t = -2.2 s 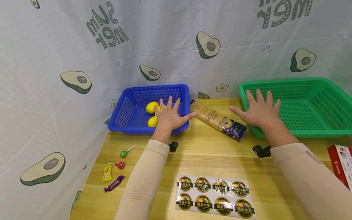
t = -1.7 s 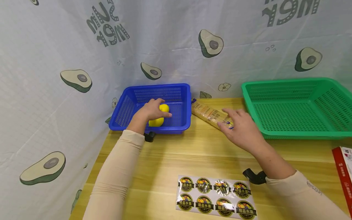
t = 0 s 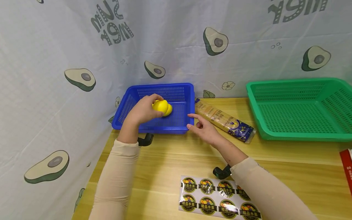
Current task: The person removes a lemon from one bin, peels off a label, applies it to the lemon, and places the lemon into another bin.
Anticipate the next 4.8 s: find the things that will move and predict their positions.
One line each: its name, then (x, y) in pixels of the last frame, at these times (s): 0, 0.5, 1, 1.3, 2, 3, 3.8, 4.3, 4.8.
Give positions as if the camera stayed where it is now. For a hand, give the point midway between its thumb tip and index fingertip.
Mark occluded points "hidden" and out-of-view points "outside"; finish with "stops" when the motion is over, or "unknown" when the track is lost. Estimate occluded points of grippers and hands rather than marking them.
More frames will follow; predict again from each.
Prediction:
yellow lemon: (160, 107) (184, 155) (218, 143) stops
round black and gold sticker: (243, 193) (243, 193) (243, 193) (243, 193) (227, 175) (224, 160) (221, 155) (219, 155) (221, 142)
white sticker sheet: (217, 198) (217, 198) (217, 198) (218, 198) (202, 183) stops
left hand: (169, 108) (194, 153) (228, 144) (225, 142) (224, 182) (225, 167) (223, 164) (219, 157) (222, 141)
right hand: (194, 120) (205, 120) (244, 154) (249, 190) (232, 175) (233, 158) (234, 158) (232, 160) (233, 149)

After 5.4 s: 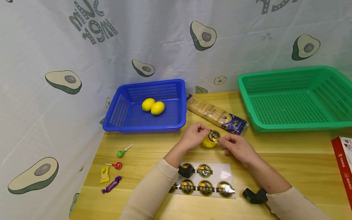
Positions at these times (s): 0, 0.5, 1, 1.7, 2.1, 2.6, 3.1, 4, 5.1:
right hand: (225, 143) (225, 143) (225, 141) (226, 140) (226, 140) (229, 128) (216, 132) (221, 128) (220, 128)

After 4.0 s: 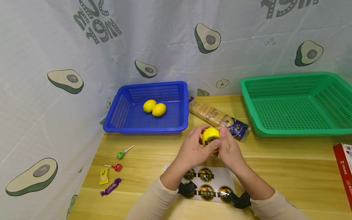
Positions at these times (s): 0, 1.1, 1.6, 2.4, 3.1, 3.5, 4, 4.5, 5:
left hand: (222, 134) (215, 136) (218, 136) (221, 136) (220, 133) (223, 142) (224, 144) (222, 143) (219, 141)
right hand: (223, 131) (223, 131) (224, 129) (223, 131) (224, 128) (216, 135) (219, 136) (223, 132) (232, 128)

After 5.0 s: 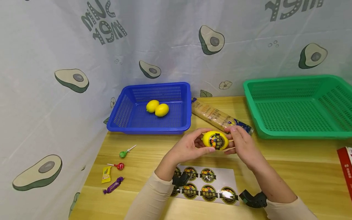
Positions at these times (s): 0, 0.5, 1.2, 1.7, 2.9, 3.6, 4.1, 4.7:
yellow lemon: (215, 141) (214, 141) (214, 142) (231, 132) (279, 119) (279, 127) stops
round black and gold sticker: (217, 141) (217, 141) (216, 142) (233, 132) (282, 120) (286, 129) stops
left hand: (221, 142) (220, 142) (221, 143) (238, 134) (286, 121) (286, 119) (236, 128) (178, 112)
right hand: (234, 129) (287, 136) (327, 132) (325, 132) (325, 132) (325, 132) (325, 132) (218, 134)

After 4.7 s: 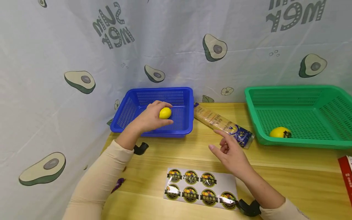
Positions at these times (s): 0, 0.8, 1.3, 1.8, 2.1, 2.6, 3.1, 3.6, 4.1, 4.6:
yellow lemon: (164, 113) (164, 113) (164, 113) (165, 113) (165, 112) (164, 103) (159, 129) (182, 159) (214, 144) (211, 144)
left hand: (180, 115) (175, 107) (176, 111) (176, 114) (176, 112) (176, 101) (168, 125) (192, 155) (223, 140) (213, 144)
right hand: (220, 138) (192, 125) (191, 125) (191, 125) (191, 125) (192, 125) (192, 125) (201, 124) (229, 147) (213, 172)

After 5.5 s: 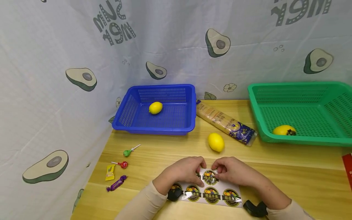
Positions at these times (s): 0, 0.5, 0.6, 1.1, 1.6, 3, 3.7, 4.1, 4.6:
round black and gold sticker: (210, 177) (210, 177) (210, 177) (213, 169) (212, 157) (216, 138) stops
left hand: (211, 179) (211, 180) (211, 180) (214, 173) (213, 159) (217, 140) (218, 140) (217, 141) (220, 136)
right hand: (220, 176) (219, 175) (220, 175) (224, 167) (226, 160) (228, 136) stops

